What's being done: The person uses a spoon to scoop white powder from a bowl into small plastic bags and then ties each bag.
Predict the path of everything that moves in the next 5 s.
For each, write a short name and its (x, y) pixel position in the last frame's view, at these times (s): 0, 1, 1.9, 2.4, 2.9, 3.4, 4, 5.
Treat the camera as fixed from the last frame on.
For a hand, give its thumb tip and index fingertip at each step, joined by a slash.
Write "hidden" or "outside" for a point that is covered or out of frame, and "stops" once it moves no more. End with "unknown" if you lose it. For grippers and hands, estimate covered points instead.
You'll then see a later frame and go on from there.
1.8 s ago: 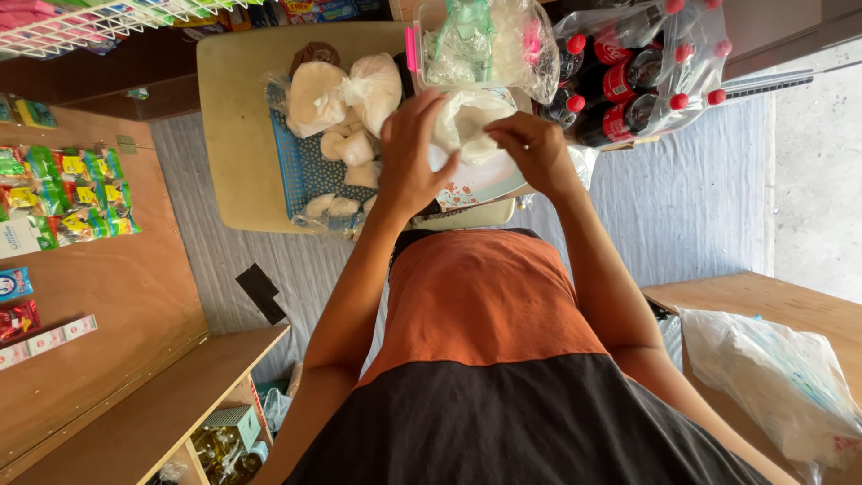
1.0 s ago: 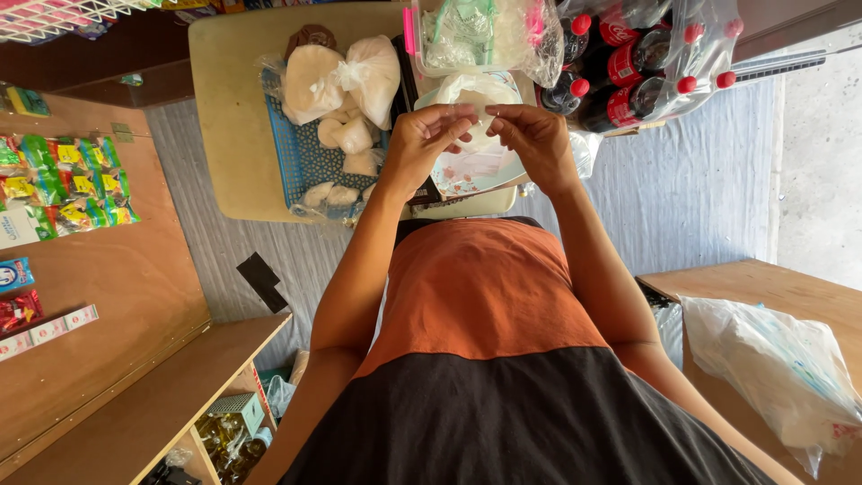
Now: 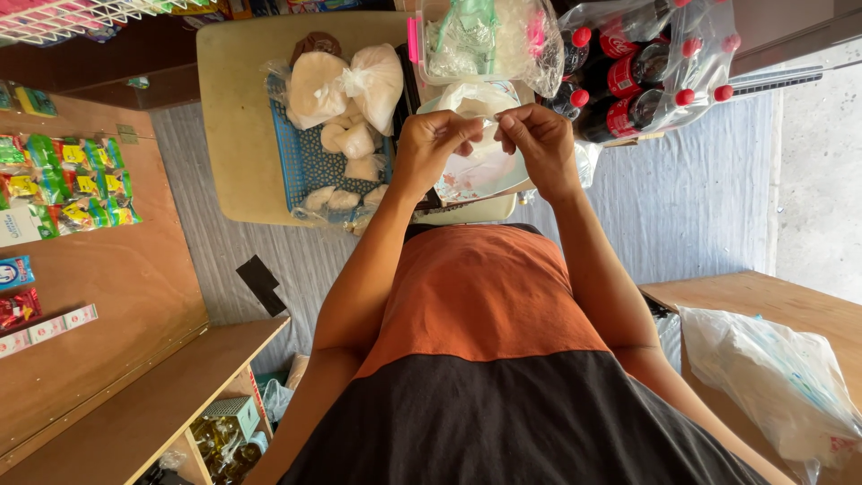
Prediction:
small clear plastic bag: (490, 129) (488, 123) (476, 141) (491, 167) (480, 147) (474, 139) (477, 130) (480, 126)
left hand: (476, 126)/(478, 132) (476, 137)/(473, 131) (465, 125)/(469, 111) (473, 134)/(472, 126) (474, 132)/(472, 137) (465, 137)/(466, 125) (464, 134)/(451, 122) (465, 122)/(475, 107)
right hand: (506, 117)/(499, 123) (514, 123)/(506, 105) (488, 130)/(483, 133) (494, 128)/(492, 138) (488, 129)/(482, 137) (487, 134)/(485, 122) (495, 122)/(509, 120) (491, 111)/(483, 111)

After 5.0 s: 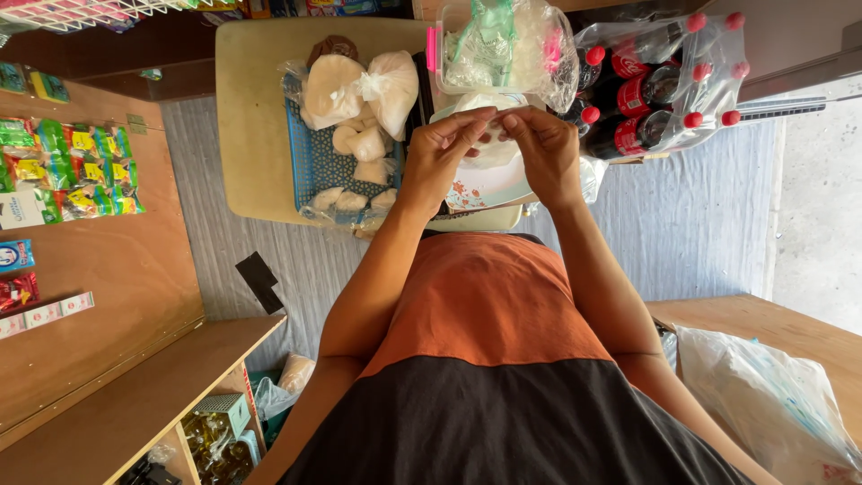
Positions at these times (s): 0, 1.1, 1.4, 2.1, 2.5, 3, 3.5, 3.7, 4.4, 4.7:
small clear plastic bag: (494, 132) (482, 137) (487, 146) (483, 137) (482, 131) (485, 139) (478, 133) (475, 131) (486, 136) (489, 136)
left hand: (481, 127)/(491, 113) (473, 122)/(482, 128) (469, 130)/(471, 128) (471, 131)/(469, 125) (471, 134)/(468, 117) (479, 133)/(478, 132) (477, 132)/(476, 112) (481, 133)/(471, 101) (468, 112)/(475, 126) (476, 122)/(470, 125)
right hand: (507, 118)/(499, 118) (495, 132)/(490, 129) (512, 122)/(503, 132) (497, 132)/(493, 127) (496, 133)/(494, 126) (499, 131)/(498, 134) (492, 133)/(491, 132) (497, 133)/(496, 131) (504, 129)/(493, 133) (503, 132)/(506, 138)

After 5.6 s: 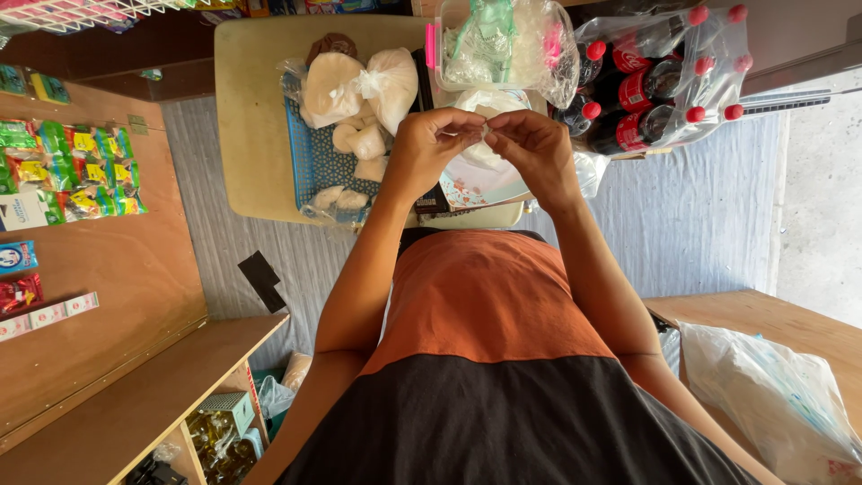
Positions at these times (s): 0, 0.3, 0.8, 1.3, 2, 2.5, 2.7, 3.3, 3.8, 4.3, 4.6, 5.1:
small clear plastic bag: (483, 137) (481, 137) (478, 133) (488, 128) (488, 130) (486, 121) (475, 119) (479, 124) (487, 130) (502, 130) (490, 128) (498, 126)
left hand: (479, 135)/(481, 122) (480, 134)/(480, 102) (470, 116)/(455, 111) (474, 127)/(469, 117) (486, 126)/(466, 104) (477, 124)/(471, 99) (470, 118)/(459, 94) (463, 130)/(468, 101) (475, 142)/(474, 119) (503, 150)/(491, 121) (488, 131)/(473, 115) (487, 137)/(487, 135)
right hand: (491, 137)/(491, 127) (492, 139)/(490, 133) (491, 132)/(492, 130) (522, 113)/(516, 116) (511, 124)/(510, 122) (510, 122)/(509, 123) (482, 143)/(495, 126) (501, 128)/(506, 126) (501, 123)/(506, 117) (507, 126)/(514, 117) (492, 140)/(491, 128) (515, 128)/(510, 112)

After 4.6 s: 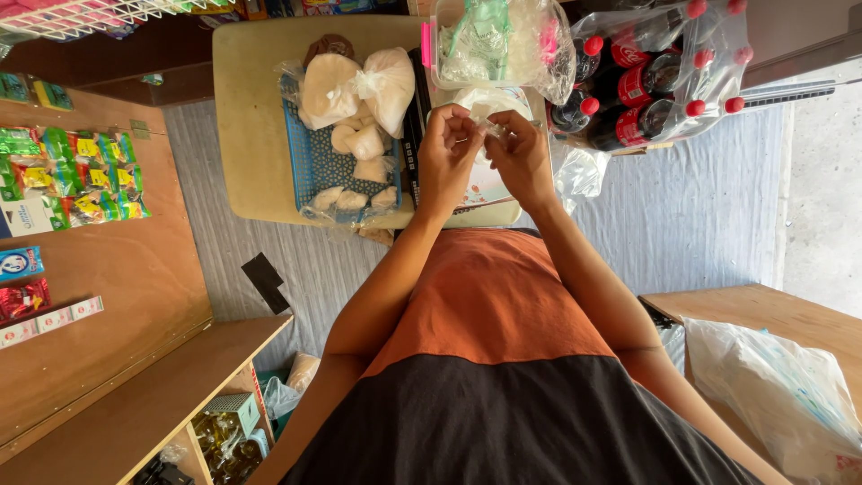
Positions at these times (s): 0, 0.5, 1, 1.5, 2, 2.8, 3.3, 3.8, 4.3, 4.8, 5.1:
small clear plastic bag: (486, 128) (494, 126) (498, 125) (487, 123) (484, 120) (477, 118) (472, 124) (433, 120) (423, 123) (422, 123) (427, 129)
left hand: (484, 130)/(469, 115) (483, 137)/(483, 135) (491, 144)/(493, 134) (481, 132)/(469, 131) (472, 135)/(471, 122) (468, 129)/(469, 114) (464, 130)/(464, 115) (441, 129)/(435, 103) (431, 131)/(422, 107) (435, 137)/(425, 110) (452, 135)/(422, 111)
right hand: (489, 140)/(487, 127) (511, 127)/(506, 112) (503, 115)/(513, 117) (501, 124)/(504, 117) (484, 127)/(494, 116) (484, 126)/(491, 115) (483, 130)/(486, 120) (521, 116)/(533, 106) (502, 126)/(504, 120) (512, 123)/(509, 119) (506, 129)/(515, 115)

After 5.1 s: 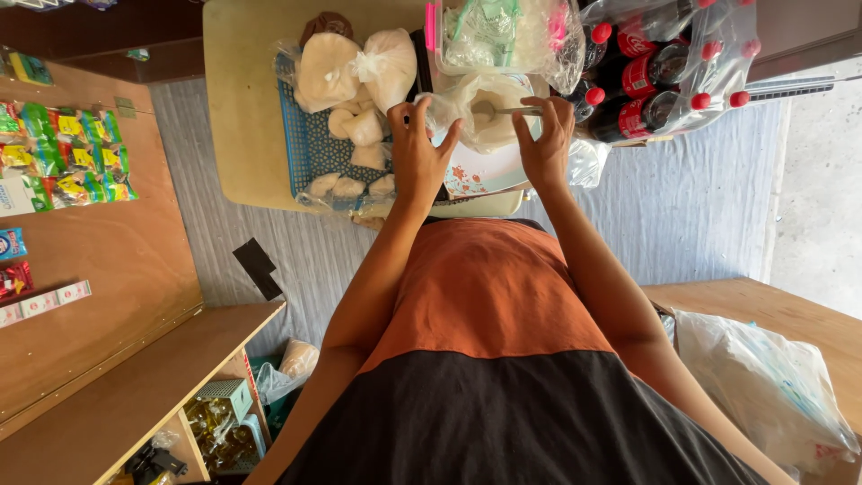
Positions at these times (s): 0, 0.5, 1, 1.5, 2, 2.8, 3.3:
small clear plastic bag: (434, 115) (440, 99) (441, 101) (442, 109) (438, 103) (443, 103) (446, 102)
metal spoon: (509, 110) (508, 96) (508, 96) (508, 96) (507, 99) (520, 105) (532, 107)
left hand: (460, 122)/(430, 96) (457, 120)/(431, 81) (474, 134)/(438, 102) (471, 145)/(438, 102) (435, 115)/(436, 91) (453, 115)/(440, 90) (456, 122)/(449, 86)
right hand: (515, 117)/(525, 102) (499, 114)/(508, 98) (497, 132)/(493, 127) (507, 145)/(514, 134) (524, 89)/(526, 86) (560, 94)/(547, 97) (583, 97)/(566, 102)

